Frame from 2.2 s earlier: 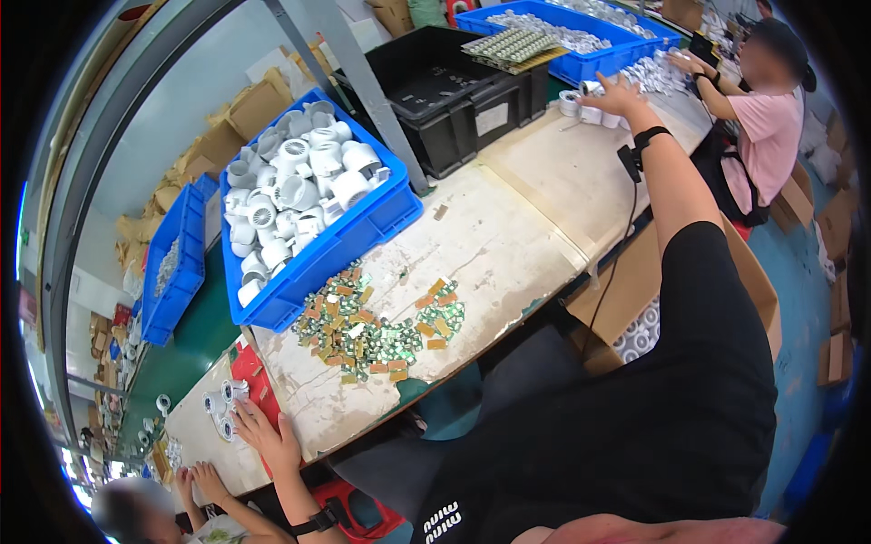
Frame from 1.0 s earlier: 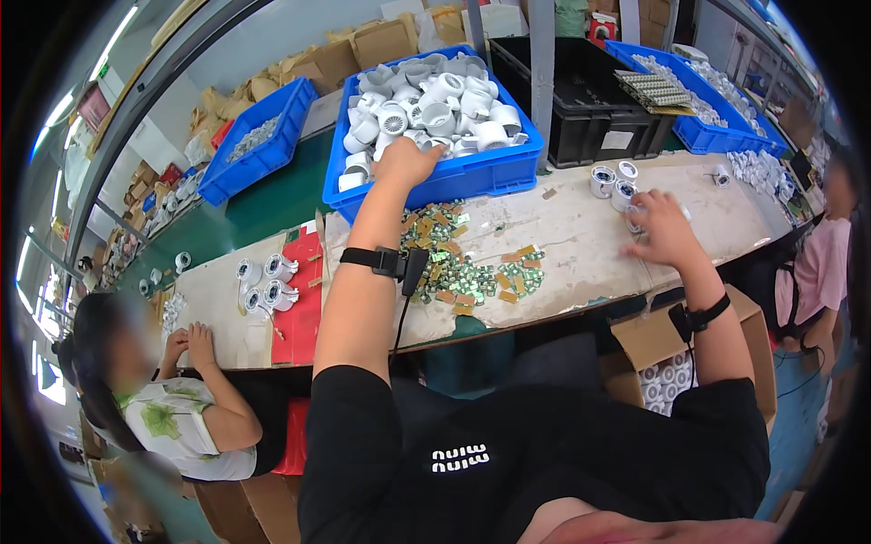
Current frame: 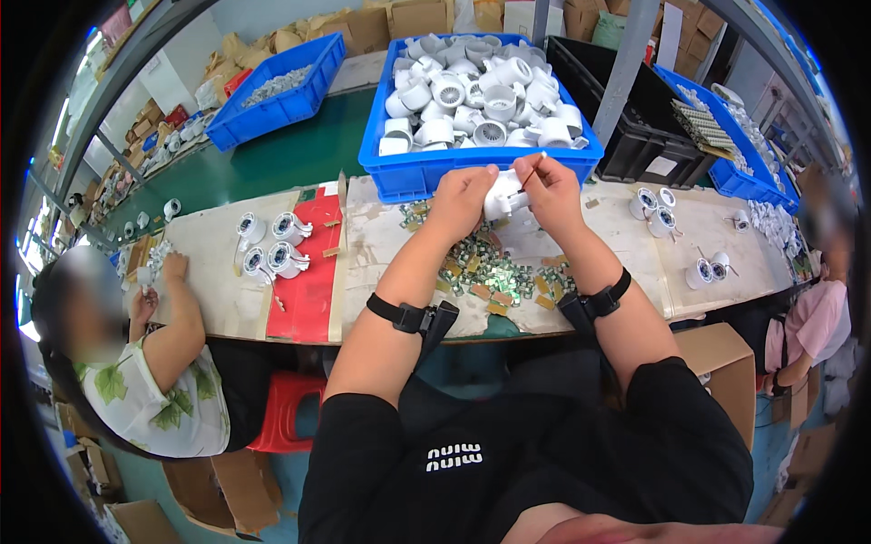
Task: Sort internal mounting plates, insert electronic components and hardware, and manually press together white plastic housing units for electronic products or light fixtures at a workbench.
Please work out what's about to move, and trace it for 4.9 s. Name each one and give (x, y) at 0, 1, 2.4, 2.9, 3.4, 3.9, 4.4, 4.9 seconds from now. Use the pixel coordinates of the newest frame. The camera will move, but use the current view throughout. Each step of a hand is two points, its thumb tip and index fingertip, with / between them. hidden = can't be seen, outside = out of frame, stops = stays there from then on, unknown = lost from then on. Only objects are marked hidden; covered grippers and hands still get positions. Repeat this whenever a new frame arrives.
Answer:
white plastic outer housing: (501, 197) (476, 194) (481, 220) (377, 233) (301, 245) (288, 223) hidden hidden
white wired motor insert: (644, 204) (644, 204) (644, 204) (644, 204) (640, 205) (575, 130) (530, 166) (528, 178)
small green circuit board: hidden (503, 201) (517, 178) (532, 178) (359, 248) (335, 235) (335, 235) hidden
left hand: (490, 168)/(497, 199) (460, 147)/(474, 145) (498, 181)/(496, 180) (498, 183)/(497, 180) (345, 267)/(331, 241) (487, 114)/(479, 100) (514, 195)/(495, 150) (526, 207)/(513, 158)
right hand: (512, 166)/(511, 177) (504, 212)/(503, 205) (516, 169)/(508, 183) (514, 176)/(506, 179) (652, 213)/(636, 181) (586, 141)/(581, 114) (543, 176)/(543, 139) (526, 196)/(524, 158)

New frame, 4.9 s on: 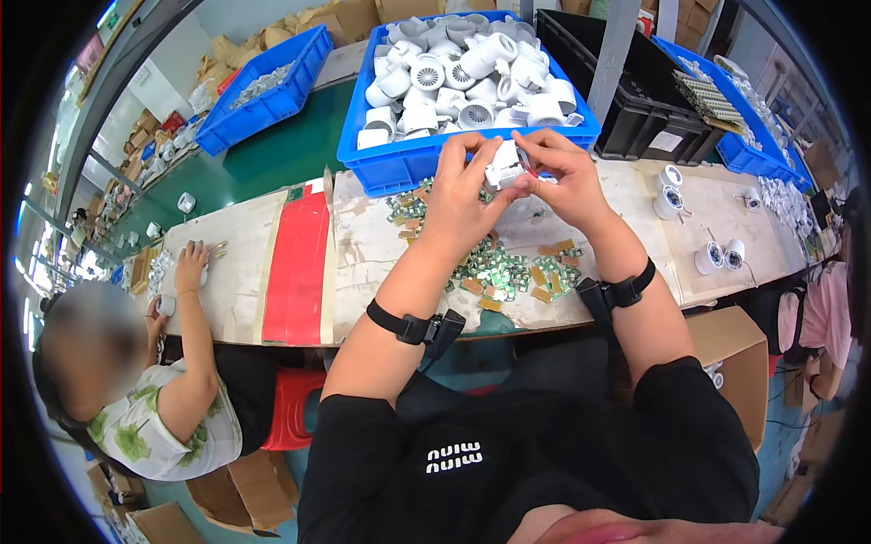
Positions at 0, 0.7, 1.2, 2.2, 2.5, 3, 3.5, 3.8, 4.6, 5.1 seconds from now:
white plastic outer housing: (502, 166) (473, 192) (477, 198) (484, 208) (486, 213) (487, 222) (457, 200) (370, 221) (238, 262) (238, 262)
white wired motor insert: (668, 203) (668, 203) (668, 203) (668, 203) (668, 203) (668, 203) (668, 203) (671, 206) (534, 131) (538, 155)
small green circuit board: hidden (501, 182) (506, 176) (516, 164) (512, 168) (512, 176) (493, 173) (303, 222) (262, 229) (262, 229)
left hand: (519, 193)/(500, 142) (444, 137)/(461, 131) (471, 148)/(474, 146) (504, 174)/(504, 171) (504, 176)/(503, 172) (506, 183)/(505, 185) (467, 186)/(463, 186) (310, 235)/(289, 221) (441, 117)/(405, 115) (512, 153)/(483, 119)
right hand: (517, 181)/(513, 140) (505, 187)/(497, 175) (519, 182)/(514, 172) (525, 162)/(520, 165) (521, 165)/(516, 169) (521, 174)/(514, 176) (515, 176)/(512, 167) (659, 179)/(679, 174) (550, 131)/(548, 108) (530, 155)/(530, 123)

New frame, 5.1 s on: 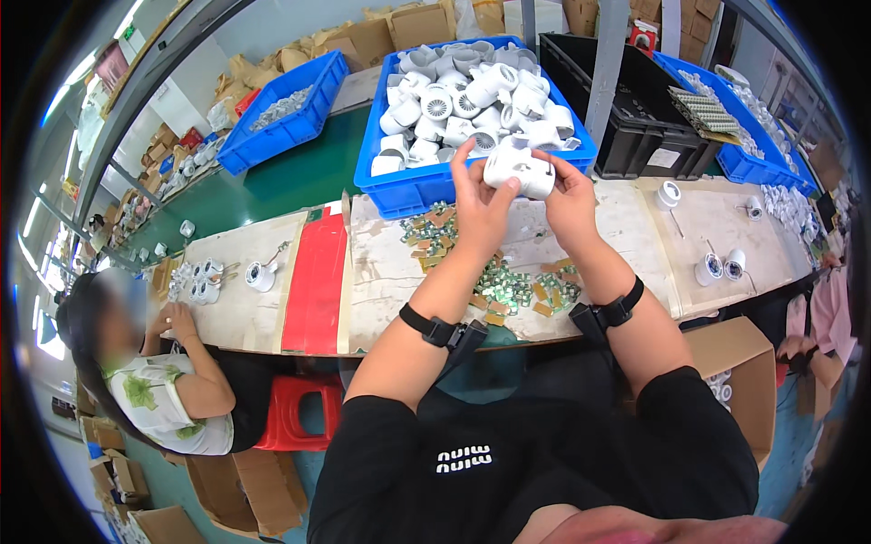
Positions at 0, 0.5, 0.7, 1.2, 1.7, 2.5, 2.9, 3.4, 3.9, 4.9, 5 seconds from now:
white plastic outer housing: (506, 169) (502, 177) (501, 185) (499, 216) (473, 201) (491, 203) hidden hidden hidden (257, 268) (257, 268)
white wired motor insert: (667, 196) (667, 196) (667, 196) (667, 196) (667, 196) (667, 196) (667, 196) (667, 196) (667, 196) (655, 181) (651, 178)
small green circuit board: hidden hidden hidden hidden (498, 230) (523, 168) (524, 175) (527, 185) (515, 199) (284, 241) (284, 241)
left hand: (511, 178)/(484, 147) (501, 188)/(498, 149) (508, 197)/(503, 155) (484, 160)/(499, 149) (444, 143)/(455, 139) (512, 175)/(513, 173) (518, 184)/(516, 183) (524, 189)/(520, 196) (494, 204)/(487, 202) (419, 107)/(395, 108) (431, 105)/(402, 109)
right hand: (530, 178)/(528, 148) (529, 184)/(525, 150) (524, 192)/(520, 156) (517, 188)/(514, 155) (508, 235)/(500, 225) (532, 166)/(532, 166) (532, 171)/(537, 180) (531, 180)/(539, 188) (532, 177)/(530, 181) (653, 179)/(663, 164) (651, 176)/(659, 163)

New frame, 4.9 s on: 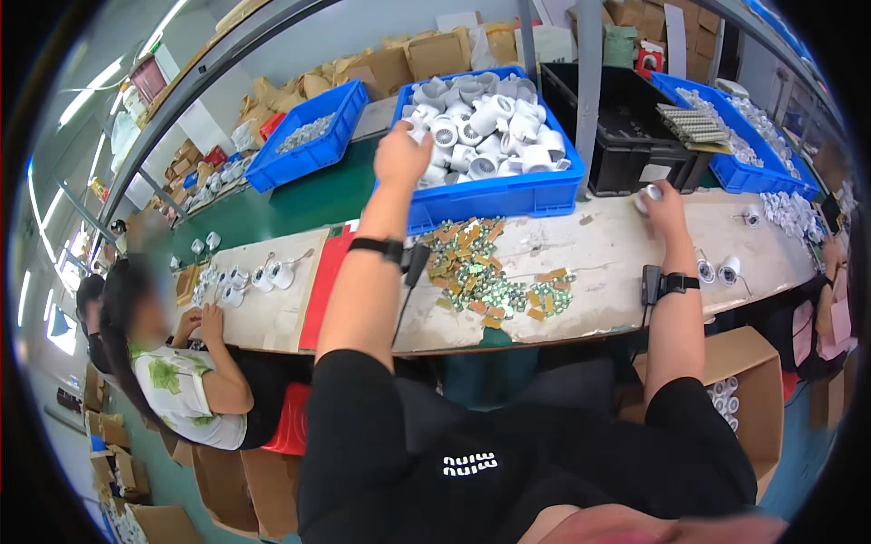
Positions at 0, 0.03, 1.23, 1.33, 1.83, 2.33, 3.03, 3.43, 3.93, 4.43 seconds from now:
white plastic outer housing: (416, 135) (424, 131) (491, 210) (489, 209) (488, 230) (473, 223) (480, 223) (485, 230) (447, 254) (374, 262)
white wired motor insert: (648, 199) (645, 196) (501, 207) (499, 206) hidden hidden hidden hidden hidden hidden
small green circuit board: hidden hidden hidden hidden hidden (497, 263) (513, 206) (515, 215) (493, 233) hidden
left hand: (430, 136)/(411, 137) (441, 135)/(416, 138) (504, 225)/(501, 195) (504, 225)/(502, 195) (487, 199)/(498, 182) (459, 176)/(469, 174) (504, 213)/(504, 209) (511, 221)/(506, 223) (454, 243)/(452, 243) (305, 284)/(288, 258)
right hand: (649, 197)/(658, 183) (646, 194)/(654, 182) (514, 226)/(510, 191) (515, 226)/(510, 192) (508, 216)/(503, 189) (500, 266)/(503, 261) (519, 204)/(518, 207) (518, 214)/(522, 218) (506, 224)/(507, 223) (602, 219)/(604, 201)

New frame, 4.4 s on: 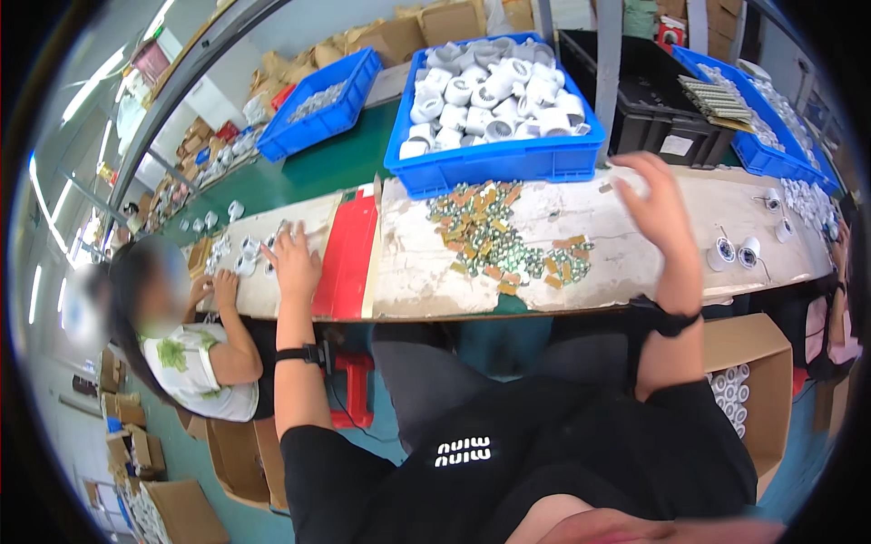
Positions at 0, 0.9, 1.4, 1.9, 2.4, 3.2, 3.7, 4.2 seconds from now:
white plastic outer housing: (386, 227) (291, 243) stops
white plastic outer housing: hidden (471, 113) (495, 168) (494, 174) (493, 185) (486, 185) (508, 203) (506, 198)
white wired motor insert: (720, 253) (558, 109) (515, 156) (506, 172) hidden hidden hidden hidden
small green circuit board: hidden hidden hidden hidden hidden (521, 185) (535, 145) (525, 159)
left hand: (317, 251)/(299, 225) (466, 137)/(474, 109) (479, 147)/(522, 172) (484, 148)/(511, 185) (474, 146)/(490, 143) (470, 139)/(479, 138) (516, 162)/(524, 164) (515, 167)/(520, 170)
right hand: (624, 187)/(626, 168) (555, 132)/(566, 101) (527, 176)/(522, 141) (516, 196)/(515, 145) (512, 208)/(513, 142) (524, 185)/(521, 178) (538, 148)/(535, 137) (534, 153)/(535, 152)

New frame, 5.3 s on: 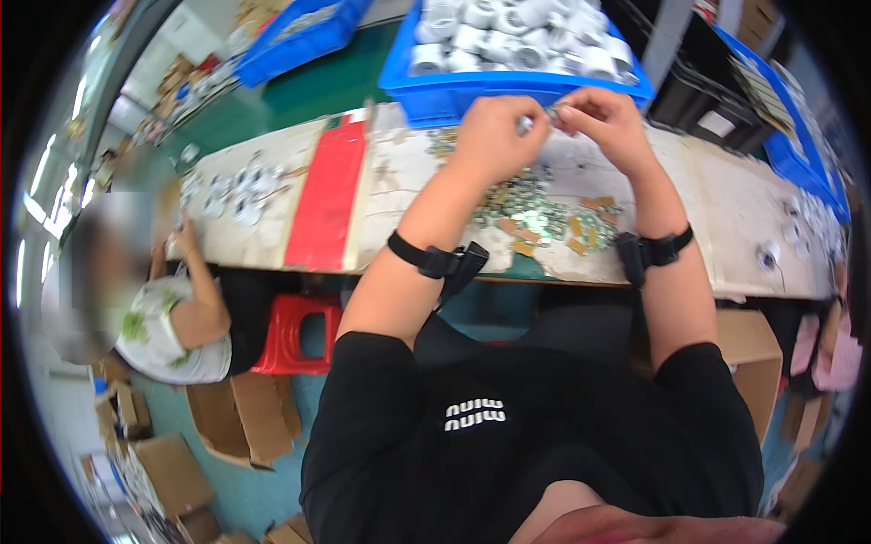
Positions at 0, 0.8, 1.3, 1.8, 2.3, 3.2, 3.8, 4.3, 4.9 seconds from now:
white plastic outer housing: (524, 126) (260, 174) stops
white plastic outer housing: hidden hidden (436, 16) (527, 102) (541, 114) (513, 123) (522, 129) (529, 144) (538, 162)
white wired motor insert: (769, 254) (772, 260) (745, 175) (557, 86) (556, 103) hidden hidden hidden hidden
small green circuit board: hidden hidden hidden hidden hidden (547, 133) (561, 105) (562, 112) (556, 108)
left hand: (538, 120)/(534, 120) (322, 118)/(307, 106) (453, 36)/(446, 25) (556, 131)/(526, 75) (570, 136)/(539, 70) (474, 64)/(491, 64) (547, 111)/(547, 110) (548, 115)/(549, 115) (546, 107)/(548, 115)
right hand: (563, 112)/(559, 111) (735, 214)/(758, 202) (731, 190)/(735, 180) (591, 111)/(553, 72) (560, 123)/(555, 80) (556, 141)/(543, 126) (571, 102)/(567, 111) (566, 107)/(565, 119) (566, 107)/(557, 113)

